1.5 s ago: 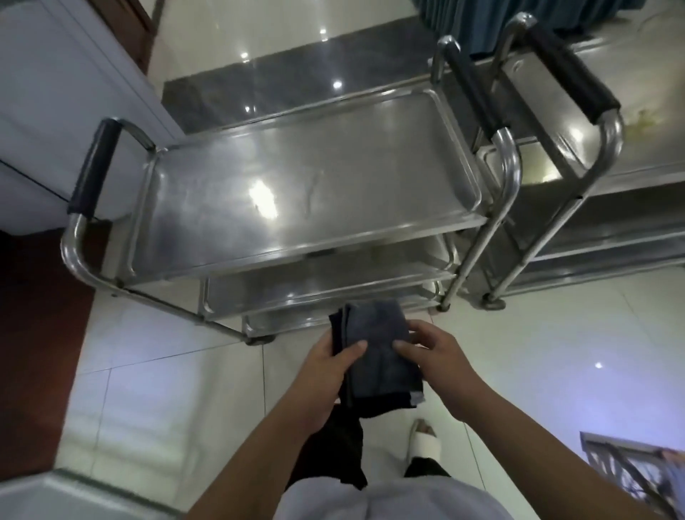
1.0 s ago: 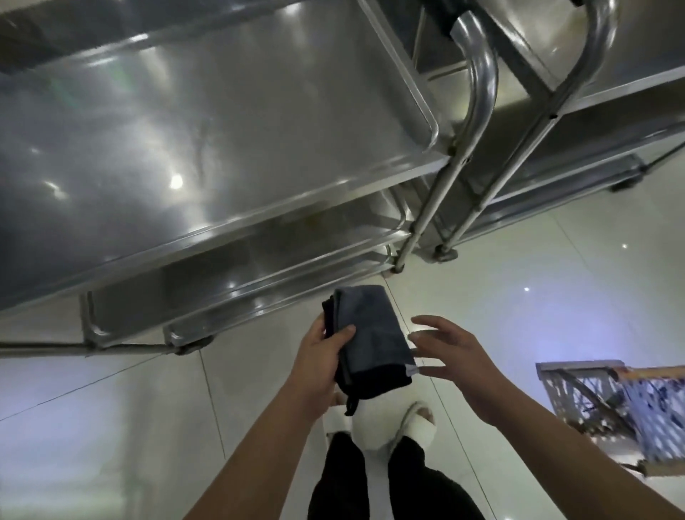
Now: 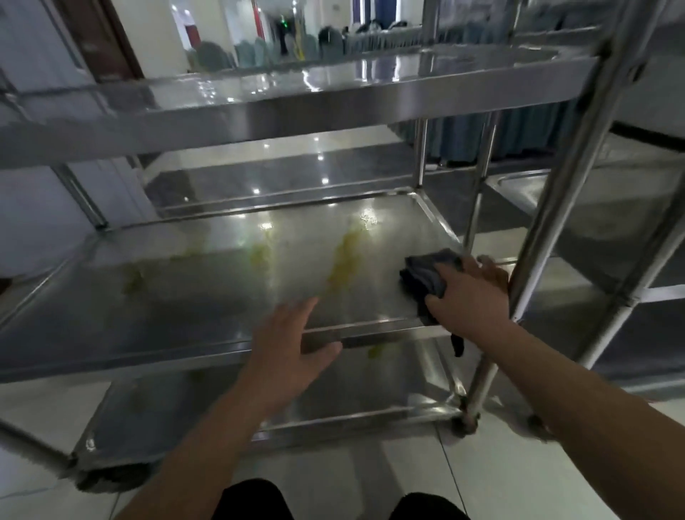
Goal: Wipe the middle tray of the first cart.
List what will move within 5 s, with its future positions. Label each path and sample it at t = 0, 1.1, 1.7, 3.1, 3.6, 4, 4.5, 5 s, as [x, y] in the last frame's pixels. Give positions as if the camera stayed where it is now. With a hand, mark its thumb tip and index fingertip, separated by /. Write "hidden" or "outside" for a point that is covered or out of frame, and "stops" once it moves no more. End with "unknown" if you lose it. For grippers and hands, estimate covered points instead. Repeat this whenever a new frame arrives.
folded dark grey cloth: [435, 283] [364, 276] [387, 269] [269, 299] [372, 276] [372, 273] [131, 320] [248, 305]
left hand: [342, 344]/[318, 298] [299, 384]/[295, 322] [295, 369]/[278, 306] [201, 356]/[169, 330] [236, 358]/[204, 315] [153, 402]/[115, 355] [145, 401]/[93, 347] [20, 391]/outside
right hand: [433, 295]/[434, 260] [347, 287]/[357, 252] [387, 283]/[382, 251] [265, 321]/[261, 284] [361, 289]/[370, 259] [345, 287]/[371, 266] [109, 340]/[109, 313] [253, 329]/[239, 293]

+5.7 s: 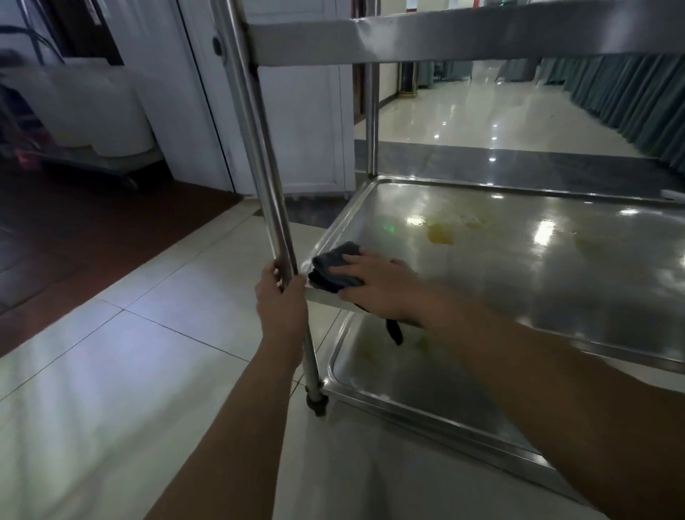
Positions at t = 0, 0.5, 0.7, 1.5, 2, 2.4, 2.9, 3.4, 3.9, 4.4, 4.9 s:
folded dark grey cloth: [337, 269] [330, 252] [349, 244] [608, 259] outside outside outside [595, 274] outside outside [561, 263]
left hand: [302, 271]/[285, 256] [305, 263]/[286, 254] [302, 265]/[285, 254] [540, 326]/[519, 292] [577, 329]/[573, 288] [571, 323]/[545, 299] [604, 336]/[572, 298] [606, 353]/[568, 307] [613, 355]/[575, 308] [589, 346]/[553, 297] [567, 340]/[546, 296]
right hand: [335, 287]/[326, 261] [319, 266]/[317, 245] [335, 254]/[337, 229] [593, 269]/[597, 244] outside outside outside [583, 294]/[578, 262] outside outside [560, 284]/[557, 251]

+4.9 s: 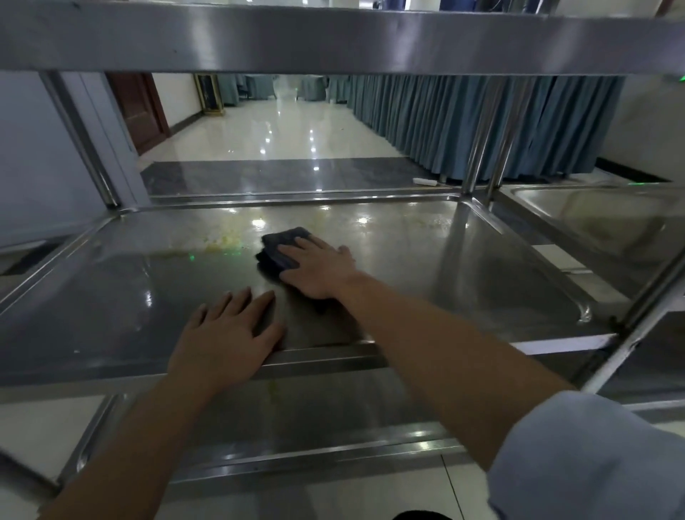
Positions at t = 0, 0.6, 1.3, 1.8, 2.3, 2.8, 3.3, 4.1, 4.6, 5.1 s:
folded dark grey cloth: [287, 252] [486, 232] [282, 252] [320, 254] [147, 272] [252, 258] [79, 265] [312, 228] [247, 254] [382, 228]
left hand: [282, 319]/[270, 285] [285, 319]/[275, 285] [272, 315]/[265, 291] [124, 347]/[116, 325] [116, 348]/[110, 313] [57, 354]/[45, 332] [41, 356]/[39, 324] [72, 350]/[46, 332] [249, 306]/[234, 287] [261, 309]/[239, 286]
right hand: [286, 271]/[285, 242] [466, 245]/[478, 228] [268, 267]/[276, 246] [309, 251]/[319, 233] [111, 275]/[135, 252] [244, 260]/[248, 240] [44, 268]/[69, 248] [306, 227]/[316, 213] [230, 261]/[238, 254] [363, 237]/[374, 218]

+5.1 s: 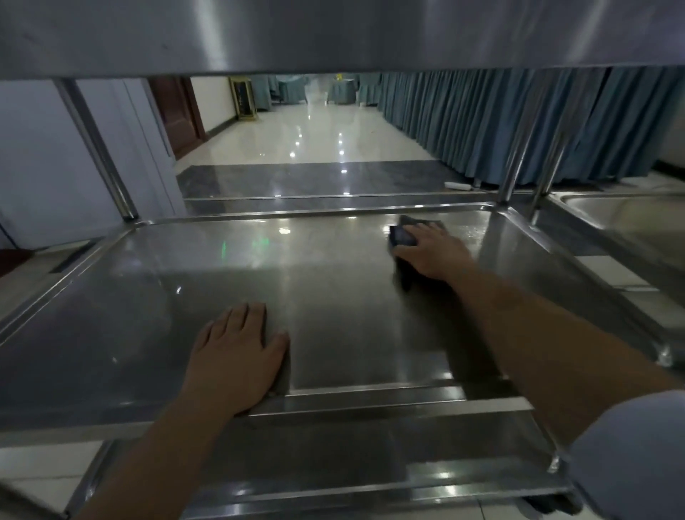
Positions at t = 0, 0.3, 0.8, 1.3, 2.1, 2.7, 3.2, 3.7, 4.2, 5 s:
folded dark grey cloth: [415, 240] [529, 243] [446, 274] [490, 220] [320, 237] [408, 236] [366, 216] [206, 257] [298, 235] [128, 244]
left hand: [284, 328]/[263, 300] [288, 330]/[265, 308] [366, 337]/[359, 294] [383, 352]/[384, 307] [388, 353]/[380, 301] [257, 326]/[250, 295] [264, 341]/[257, 291] [265, 333]/[259, 294] [137, 330]/[125, 303] [139, 330]/[124, 295]
right hand: [395, 250]/[406, 228] [501, 248]/[523, 231] [444, 293]/[437, 256] [464, 224]/[485, 209] [303, 253]/[307, 231] [391, 249]/[403, 225] [339, 222]/[360, 212] [204, 274]/[196, 249] [273, 245]/[293, 228] [98, 253]/[109, 236]

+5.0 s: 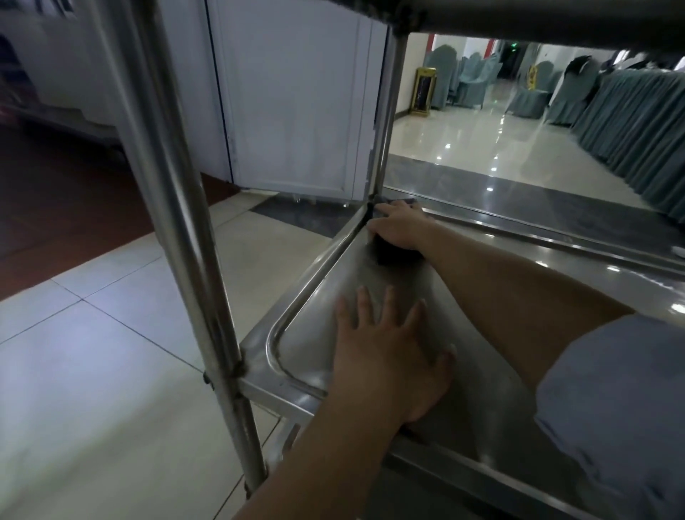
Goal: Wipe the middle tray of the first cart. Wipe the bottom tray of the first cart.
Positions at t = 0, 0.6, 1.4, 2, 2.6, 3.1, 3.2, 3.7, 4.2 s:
folded dark grey cloth: [392, 223] [391, 292] outside outside hidden hidden hidden hidden hidden
left hand: [452, 341]/[423, 288] [408, 276]/[388, 280] outside outside unknown
right hand: [369, 224]/[373, 208] [373, 304]/[357, 285] outside outside unknown

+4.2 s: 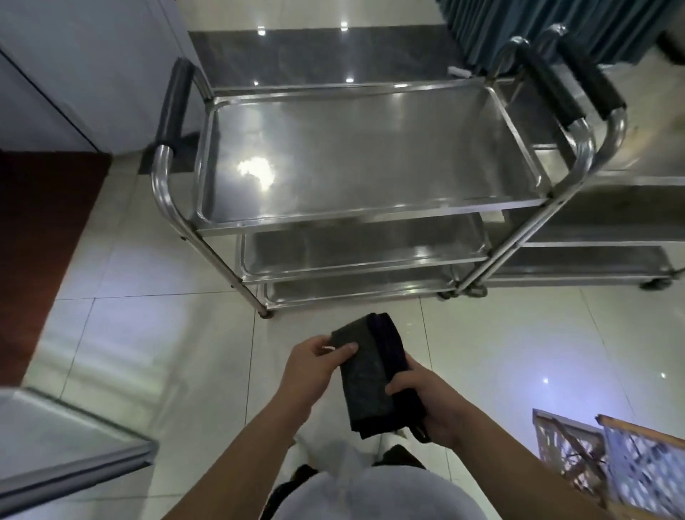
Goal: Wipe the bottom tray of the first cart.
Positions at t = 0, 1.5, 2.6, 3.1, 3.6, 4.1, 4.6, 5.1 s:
folded dark grey cloth: [375, 373] [432, 276] [432, 276] [330, 280] [360, 284] [360, 287] [345, 283] [271, 300]
left hand: [356, 345]/[350, 343] [332, 300]/[313, 290] [304, 294]/[290, 288] [313, 296]/[295, 289] [299, 321]/[291, 305] [287, 336]/[279, 316] [286, 335]/[274, 311] [284, 337]/[271, 313]
right hand: [382, 399]/[364, 355] [419, 277]/[433, 269] [423, 276]/[436, 265] [325, 287]/[327, 272] [355, 293]/[359, 277] [349, 294]/[358, 280] [334, 286]/[345, 274] [272, 307]/[263, 295]

